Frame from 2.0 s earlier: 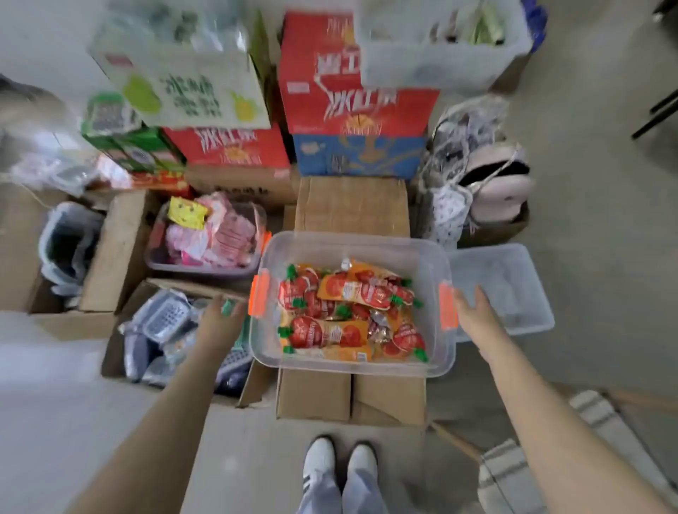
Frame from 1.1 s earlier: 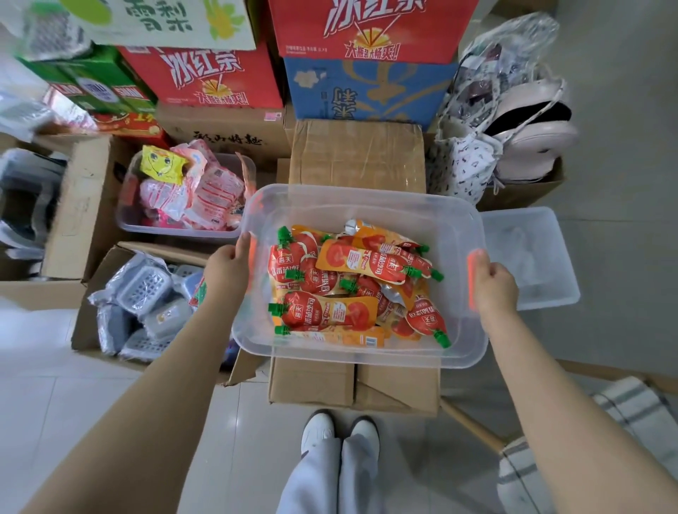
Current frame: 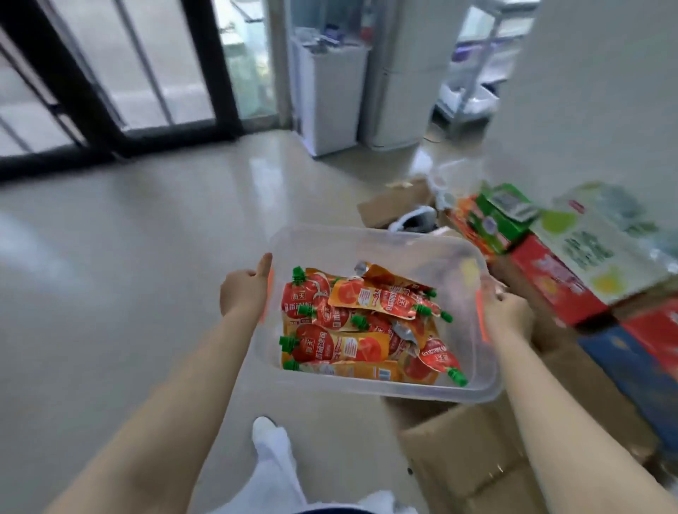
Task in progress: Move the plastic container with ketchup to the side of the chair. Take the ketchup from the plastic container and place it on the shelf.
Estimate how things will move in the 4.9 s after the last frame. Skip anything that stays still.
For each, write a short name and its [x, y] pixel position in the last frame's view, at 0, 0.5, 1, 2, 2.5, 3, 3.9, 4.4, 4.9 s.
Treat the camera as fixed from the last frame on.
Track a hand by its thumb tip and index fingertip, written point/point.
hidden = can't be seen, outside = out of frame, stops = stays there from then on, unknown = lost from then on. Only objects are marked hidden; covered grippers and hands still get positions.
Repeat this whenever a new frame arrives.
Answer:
clear plastic container with orange latches: [375, 313] [144, 239] outside outside outside outside outside stops
red ketchup pouch with green cap: [337, 346] [337, 346] [337, 346] [337, 346] [337, 346] [337, 346] outside outside outside
red ketchup pouch with green cap: [376, 298] [376, 298] [376, 298] [376, 298] [376, 298] [376, 298] outside outside outside
left hand: [266, 252]/[259, 290] outside outside outside outside outside outside outside outside
right hand: [485, 270]/[478, 307] [192, 154]/[217, 188] outside outside outside outside outside outside outside

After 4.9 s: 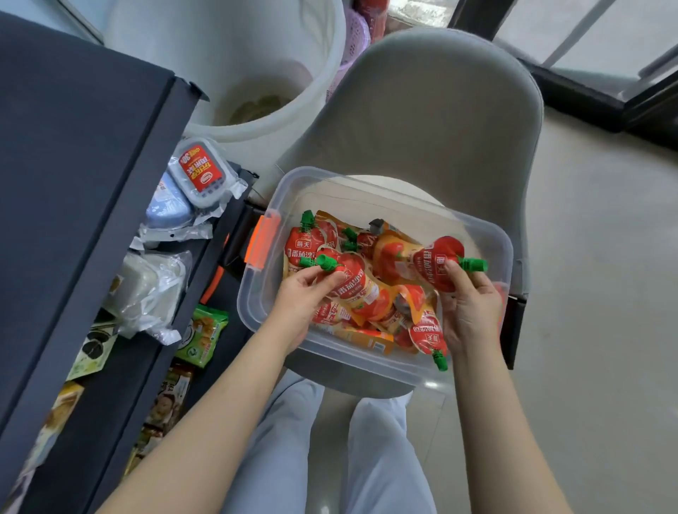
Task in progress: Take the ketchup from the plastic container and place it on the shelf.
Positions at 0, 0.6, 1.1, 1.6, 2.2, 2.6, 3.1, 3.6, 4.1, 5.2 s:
red ketchup pouch with green cap: [420, 262] [364, 270] hidden hidden hidden hidden hidden hidden hidden hidden

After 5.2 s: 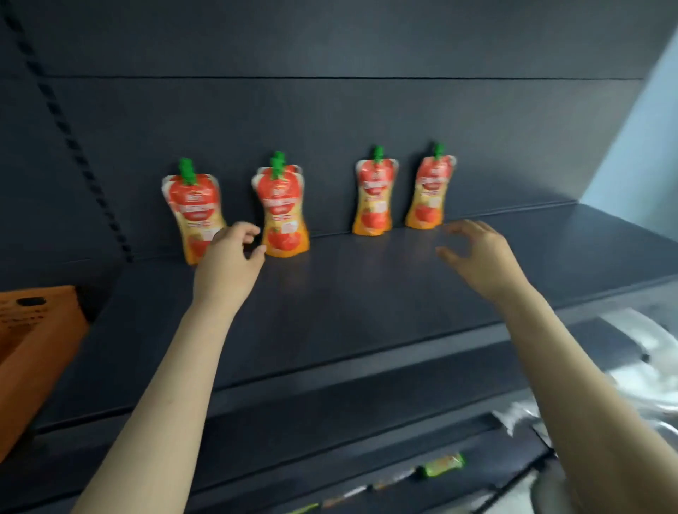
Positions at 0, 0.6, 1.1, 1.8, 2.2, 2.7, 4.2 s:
red ketchup pouch with green cap: hidden [661, 504] [661, 504] outside outside outside [444, 350]
red ketchup pouch with green cap: hidden hidden outside outside outside outside [533, 318]
left hand: [262, 247]/[258, 233] outside outside/[670, 483] outside/[660, 495] [676, 496]/[657, 491] outside/[669, 480] [440, 315]/[429, 296]
right hand: [438, 252]/[444, 232] outside outside outside outside outside [566, 281]/[551, 273]

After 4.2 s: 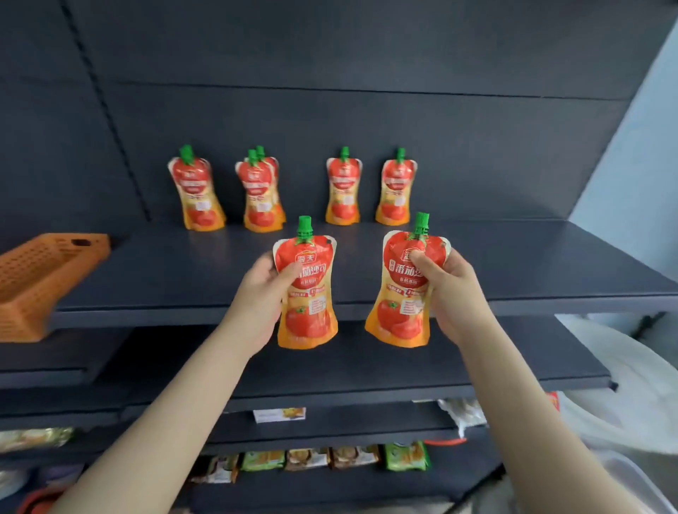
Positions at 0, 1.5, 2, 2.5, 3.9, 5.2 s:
red ketchup pouch with green cap: [306, 290] [190, 212] [193, 204] [195, 200] hidden hidden
red ketchup pouch with green cap: [407, 288] [261, 212] [259, 206] [260, 203] hidden hidden
left hand: [303, 263]/[305, 250] [189, 230]/[190, 214] [192, 219]/[183, 206] [195, 215]/[187, 204] [552, 449]/[563, 427] outside
right hand: [412, 252]/[410, 247] [250, 226]/[259, 214] [253, 220]/[263, 205] [255, 218]/[268, 202] outside outside

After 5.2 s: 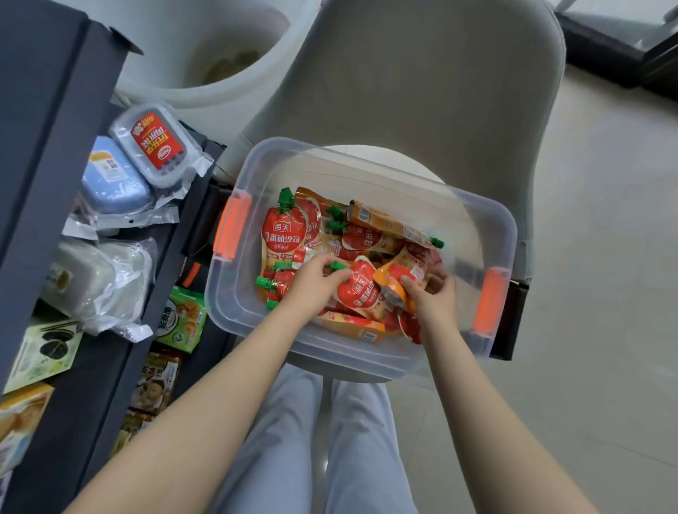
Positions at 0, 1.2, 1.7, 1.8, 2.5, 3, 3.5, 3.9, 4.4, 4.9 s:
red ketchup pouch with green cap: [362, 288] [206, 340] hidden hidden hidden hidden hidden hidden hidden hidden
red ketchup pouch with green cap: [405, 273] [412, 293] hidden hidden hidden hidden hidden hidden hidden hidden
left hand: [349, 267]/[344, 261] [148, 232]/[183, 240] unknown
right hand: [402, 273]/[425, 267] [438, 314]/[428, 256] unknown

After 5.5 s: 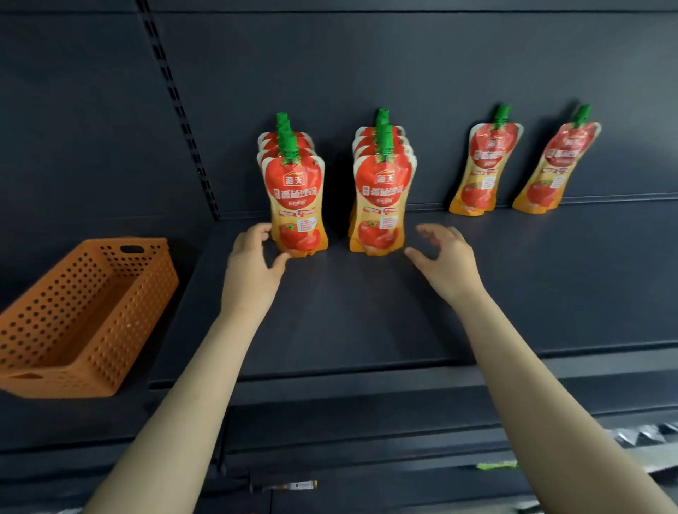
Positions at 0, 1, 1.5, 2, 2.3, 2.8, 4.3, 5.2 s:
red ketchup pouch with green cap: outside outside outside outside outside outside [487, 290] [345, 259]
red ketchup pouch with green cap: outside outside outside outside outside outside [622, 280] [441, 250]
left hand: [288, 255]/[271, 226] outside outside outside outside outside [460, 226]/[460, 215] [356, 306]/[341, 275]
right hand: [407, 250]/[420, 224] outside outside outside outside outside [637, 227]/[631, 204] [435, 276]/[434, 254]

